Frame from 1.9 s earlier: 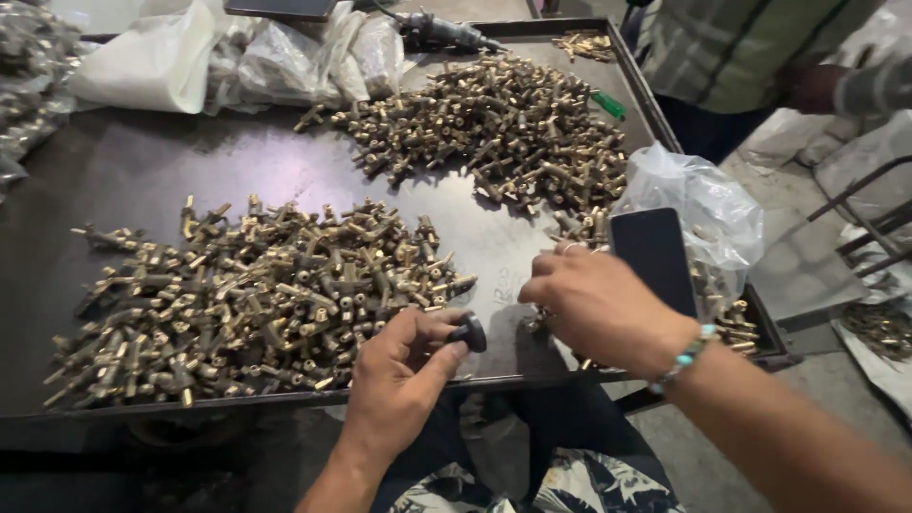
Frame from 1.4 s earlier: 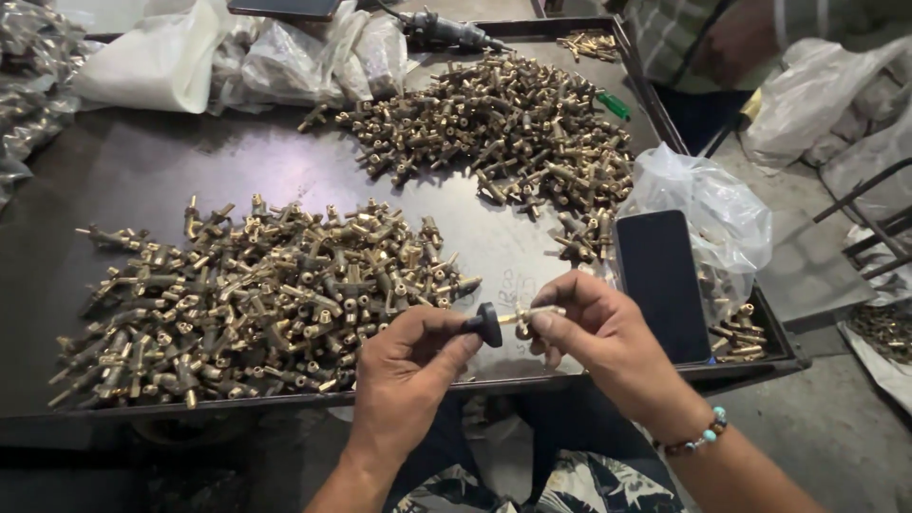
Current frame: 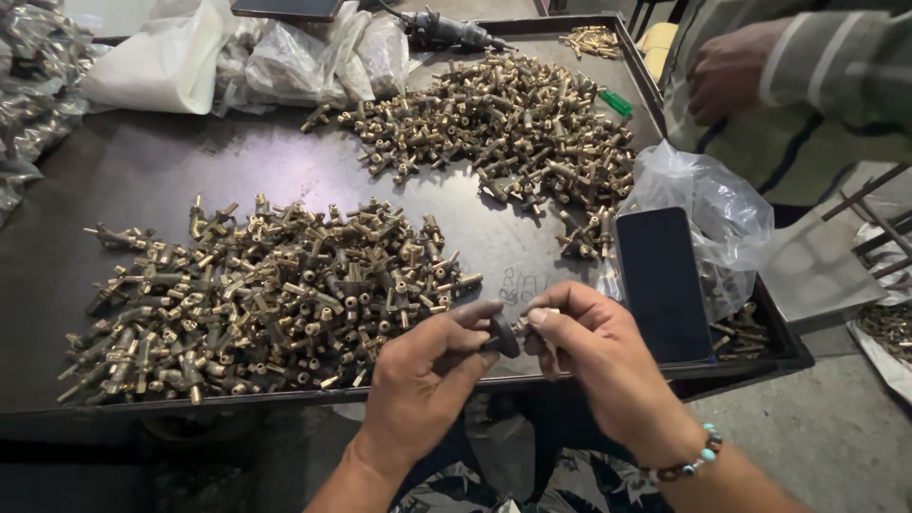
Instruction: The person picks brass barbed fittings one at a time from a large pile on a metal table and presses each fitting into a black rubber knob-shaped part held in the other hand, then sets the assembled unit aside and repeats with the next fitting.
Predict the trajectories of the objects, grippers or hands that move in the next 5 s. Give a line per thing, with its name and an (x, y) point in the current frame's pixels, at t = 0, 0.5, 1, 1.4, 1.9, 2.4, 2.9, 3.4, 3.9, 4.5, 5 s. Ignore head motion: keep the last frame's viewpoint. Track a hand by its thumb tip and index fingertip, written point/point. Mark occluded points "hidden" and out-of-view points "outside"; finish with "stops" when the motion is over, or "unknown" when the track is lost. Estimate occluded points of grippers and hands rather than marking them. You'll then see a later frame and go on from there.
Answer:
black rubber knob: (500, 336) (471, 329) (474, 327) (473, 327) (480, 333) (485, 332) (478, 296) (487, 297) (490, 299) (487, 297) (434, 314)
brass barbed fitting: (533, 322) (497, 262) hidden hidden hidden hidden hidden hidden hidden hidden hidden
handful of brass fittings: (516, 182) (516, 182) (516, 182) (518, 171) (520, 218) (561, 254) (578, 233) (578, 233) (578, 233) (578, 233) hidden
brass barbed fitting: hidden hidden hidden hidden hidden (506, 258) (524, 275) (540, 287) (530, 290) (515, 293) hidden
left hand: (489, 358)/(482, 344) (460, 351)/(456, 313) (462, 347)/(462, 309) (464, 347)/(455, 322) (471, 353)/(456, 334) (476, 354)/(471, 318) (464, 320)/(458, 298) (468, 314)/(466, 288) (472, 320)/(470, 295) (472, 322)/(465, 301) (426, 336)/(418, 319)
right hand: (539, 317)/(530, 319) (518, 268)/(506, 242) (486, 219)/(492, 152) (488, 186)/(500, 136) (505, 233)/(511, 218) (507, 271)/(515, 252) (532, 287)/(528, 274) (551, 298)/(543, 280) (542, 301)/(537, 283) (520, 281)/(514, 289) (508, 255)/(494, 225)

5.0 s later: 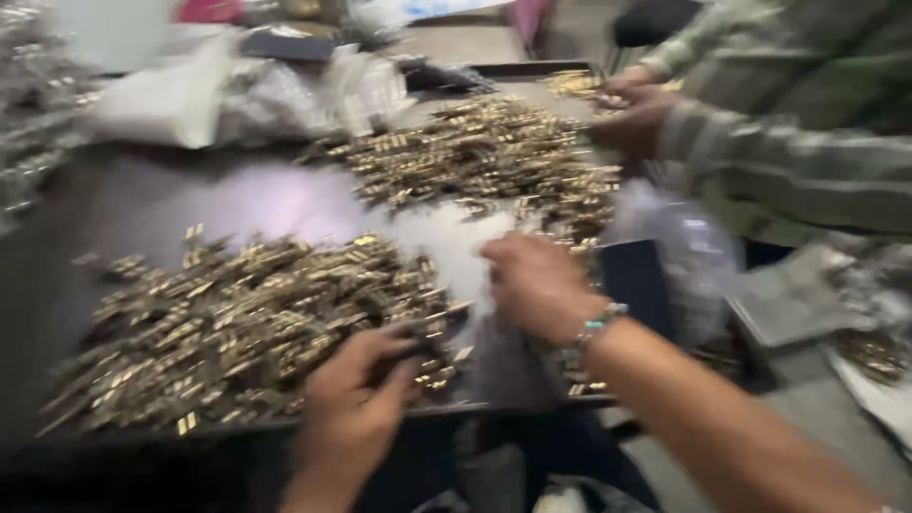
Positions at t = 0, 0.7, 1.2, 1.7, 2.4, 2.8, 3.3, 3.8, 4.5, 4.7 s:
black rubber knob: (422, 343) (458, 356) (474, 304) (481, 284) (404, 287) (421, 315) (414, 325) (261, 323) (199, 326) (282, 329)
brass barbed fitting: hidden (491, 270) (524, 272) (531, 276) (520, 286) (480, 321) (455, 324) (390, 314) (268, 347) (268, 347)
left hand: (413, 365)/(406, 349) (445, 369)/(441, 351) (459, 321)/(456, 302) (467, 296)/(465, 279) (383, 294)/(387, 286) (410, 341)/(402, 316) (398, 346)/(386, 329) (258, 343)/(238, 343) (199, 345)/(175, 344) (276, 349)/(262, 337)
right hand: (495, 286)/(482, 256) (482, 281)/(481, 266) (503, 269)/(505, 257) (529, 263)/(514, 270) (477, 279)/(468, 278) (443, 286)/(451, 316) (440, 288)/(446, 312) (378, 297)/(389, 307) (390, 349)/(369, 326) (475, 389)/(443, 380)

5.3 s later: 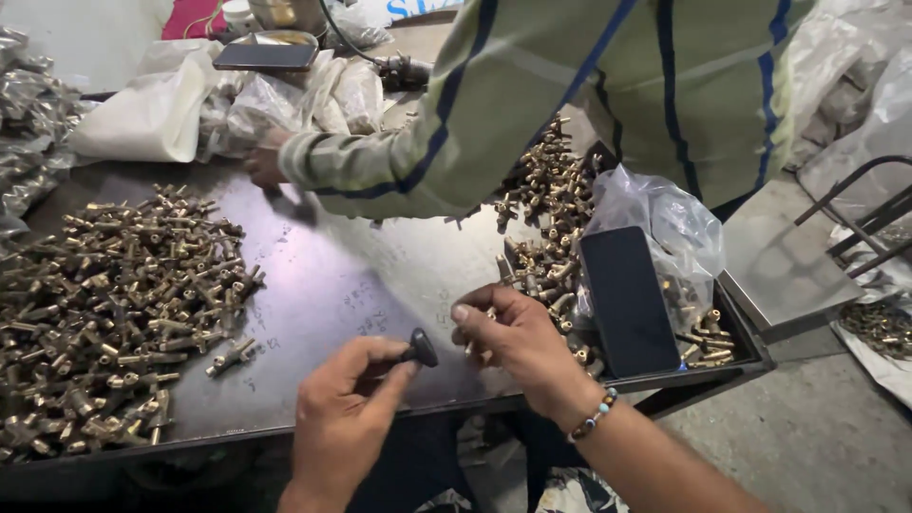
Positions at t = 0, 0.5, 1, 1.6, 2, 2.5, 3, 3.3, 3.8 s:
black rubber knob: (420, 348) (447, 346) (457, 344) (466, 343) (466, 330) (473, 337) (458, 336) (442, 350) (446, 351)
brass barbed fitting: (475, 331) (493, 338) (483, 336) (489, 331) (489, 330) (496, 339) (479, 337) (462, 346) (469, 350)
left hand: (409, 369)/(405, 353) (434, 363)/(426, 346) (445, 358)/(437, 338) (452, 358)/(449, 340) (456, 343)/(448, 328) (460, 353)/(464, 339) (447, 353)/(448, 335) (425, 360)/(429, 351) (430, 368)/(425, 354)
right hand: (458, 315)/(454, 318) (490, 302)/(476, 319) (488, 311)/(483, 325) (492, 302)/(490, 325) (497, 305)/(492, 330) (496, 307)/(497, 336) (487, 325)/(486, 342) (474, 350)/(464, 345) (469, 336)/(478, 365)

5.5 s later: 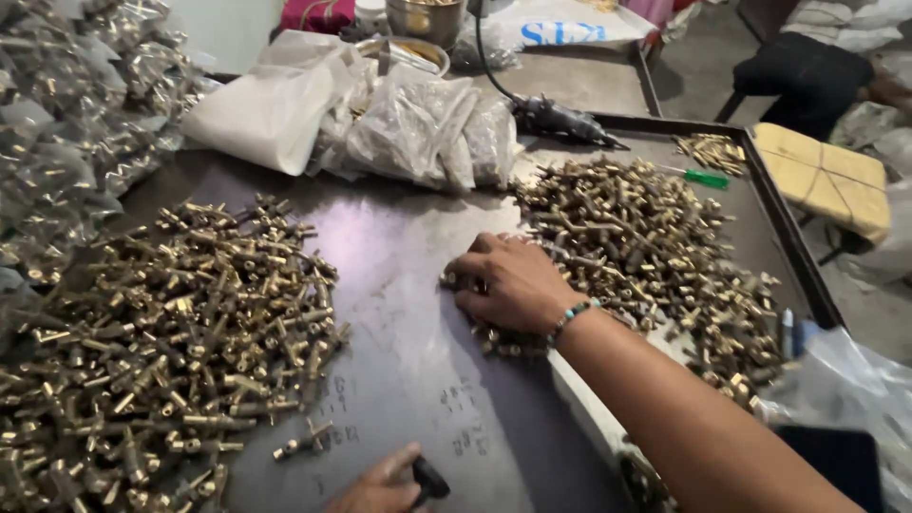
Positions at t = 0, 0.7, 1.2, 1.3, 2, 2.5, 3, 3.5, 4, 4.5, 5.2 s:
black rubber knob: (428, 479) (441, 495) (445, 507) outside outside outside outside (472, 509) (506, 489) outside outside
handful of brass fittings: (496, 313) outside outside outside outside outside outside outside outside outside hidden
brass barbed fitting: hidden hidden (540, 458) (543, 442) outside outside outside (485, 410) hidden hidden hidden
brass barbed fitting: hidden hidden hidden hidden hidden hidden hidden hidden (544, 442) (610, 495) outside
left hand: (403, 493)/(409, 462) outside/(419, 499) outside/(425, 512) outside outside outside outside outside outside/(485, 495) outside outside
right hand: (464, 300)/(456, 274) (565, 502)/(523, 443) (546, 463)/(542, 446) (547, 450)/(554, 442) (679, 510)/outside outside outside (581, 468)/(565, 405) (567, 481)/(577, 474) outside outside

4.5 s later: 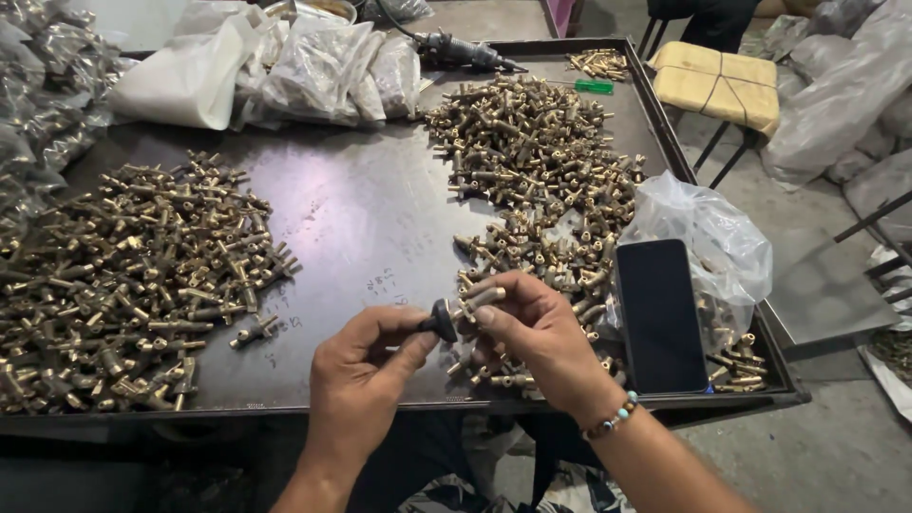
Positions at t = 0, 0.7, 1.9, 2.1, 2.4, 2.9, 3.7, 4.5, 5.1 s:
black rubber knob: (440, 321) (465, 364) (385, 316) (412, 302) (435, 293) (445, 316) (376, 314) (448, 246) (452, 241)
brass barbed fitting: (476, 304) (489, 361) (291, 291) (291, 291) (291, 291) (291, 291) (291, 291) (291, 291) hidden
brass barbed fitting: hidden (445, 306) (419, 291) (454, 287) (472, 288) (472, 312) (321, 278) hidden hidden
brass barbed fitting: hidden hidden hidden hidden hidden (461, 227) (457, 231) (476, 241) (493, 227)
left hand: (429, 337)/(425, 322) (450, 366)/(455, 359) (378, 333)/(372, 319) (400, 320)/(395, 306) (423, 312)/(417, 296) (427, 310)/(433, 310) (368, 328)/(355, 318) (439, 262)/(432, 248) (442, 256)/(437, 239)
right hand: (485, 313)/(477, 299) (506, 373)/(497, 350) (422, 301)/(429, 295) (456, 284)/(458, 279) (494, 283)/(490, 274) (485, 318)/(480, 304) (441, 224)/(451, 208) (486, 240)/(476, 240) (508, 230)/(497, 230)

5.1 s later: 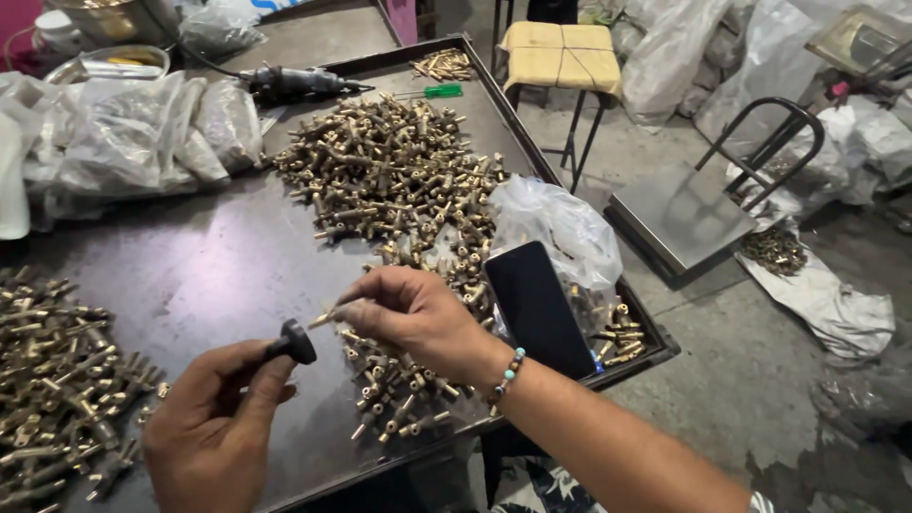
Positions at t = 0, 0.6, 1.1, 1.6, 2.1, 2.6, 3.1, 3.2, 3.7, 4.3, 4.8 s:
black rubber knob: (295, 342) (242, 345) (226, 395) (74, 445) (185, 423) (264, 402) (302, 370) (307, 367) (310, 380) (309, 386) (131, 394)
brass barbed fitting: (335, 315) (272, 327) (263, 370) (255, 333) hidden hidden hidden hidden hidden hidden hidden
brass barbed fitting: hidden hidden hidden hidden hidden (350, 322) (344, 349) (341, 358) (349, 362) (345, 369) hidden
left hand: (285, 364)/(276, 345) (230, 364)/(218, 344) (208, 418)/(209, 404) (78, 467)/(52, 467) (175, 443)/(154, 435) (256, 426)/(245, 414) (291, 391)/(284, 378) (292, 392)/(287, 377) (298, 399)/(291, 384) (294, 404)/(289, 386) (138, 411)/(107, 410)
right hand: (350, 315)/(342, 314) (286, 327)/(274, 319) (247, 385)/(262, 379) (247, 343)/(257, 349) (331, 364)/(332, 351) (338, 299)/(349, 302) (359, 347)/(350, 321) (358, 356)/(350, 330) (365, 366)/(352, 347) (352, 373)/(340, 358) (295, 384)/(298, 335)

